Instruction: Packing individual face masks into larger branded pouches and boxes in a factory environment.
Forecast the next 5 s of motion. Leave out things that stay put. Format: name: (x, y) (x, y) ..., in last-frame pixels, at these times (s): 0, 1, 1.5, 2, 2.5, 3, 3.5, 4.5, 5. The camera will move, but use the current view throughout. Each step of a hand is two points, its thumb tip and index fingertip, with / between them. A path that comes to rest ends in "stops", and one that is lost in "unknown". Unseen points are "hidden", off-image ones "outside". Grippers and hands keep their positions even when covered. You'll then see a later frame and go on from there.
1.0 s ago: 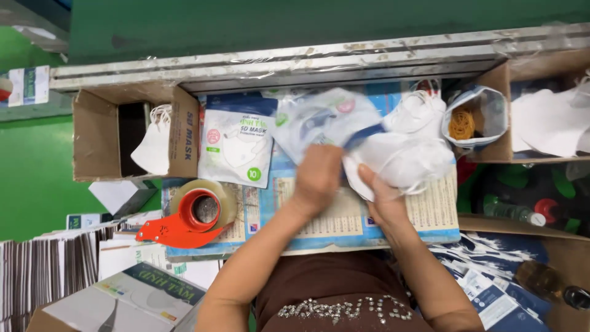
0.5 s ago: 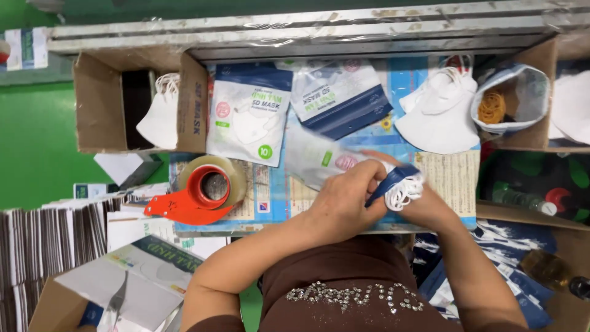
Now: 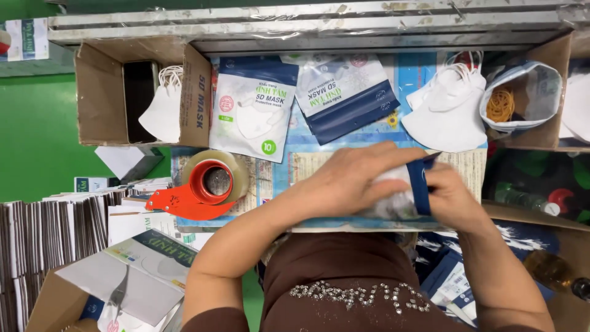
white and blue mask pouch: (389, 189) (362, 187) (345, 162) (259, 93) (247, 97) stops
stack of white face masks: hidden hidden hidden outside outside (352, 78) (347, 161) (365, 162) (363, 213)
left hand: (403, 190)/(423, 150) (382, 164)/(379, 158) (325, 155)/(324, 144) (249, 91)/(229, 55) (282, 117)/(272, 94) (347, 107)/(334, 72) (340, 186)/(341, 147) (343, 194)/(352, 168) (348, 206)/(363, 194)
right hand: (410, 189)/(401, 182) (391, 193)/(397, 190) (385, 161)/(384, 156) (394, 36)/outside outside (401, 102)/(399, 50) (363, 188)/(366, 164) (368, 185)/(370, 157) (365, 194)/(363, 156)

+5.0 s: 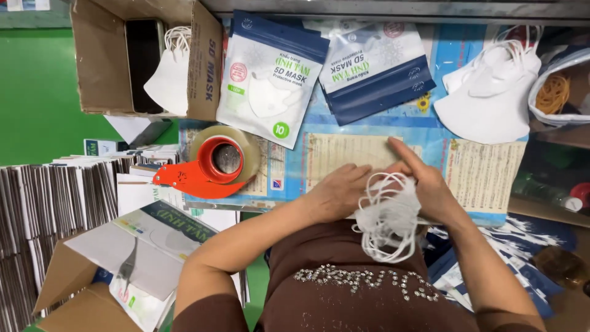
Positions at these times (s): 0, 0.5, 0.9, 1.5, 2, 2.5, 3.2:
stack of white face masks: (387, 217) (458, 131) (454, 135) (482, 130) hidden hidden hidden
white and blue mask pouch: (375, 69) (377, 68) (374, 69) (390, 85) (408, 171) (386, 195) (352, 161)
left hand: (368, 203)/(385, 193) (371, 101)/(371, 97) (375, 96)/(374, 93) (417, 150)/(429, 136) (434, 216)/(445, 195) (423, 194)/(419, 178) (344, 126)/(341, 104)
right hand: (387, 192)/(388, 152) (420, 143)/(411, 128) (412, 144)/(413, 124) (427, 148)/(428, 129) (419, 184)/(420, 165) (436, 190)/(437, 177) (410, 171)/(409, 179)

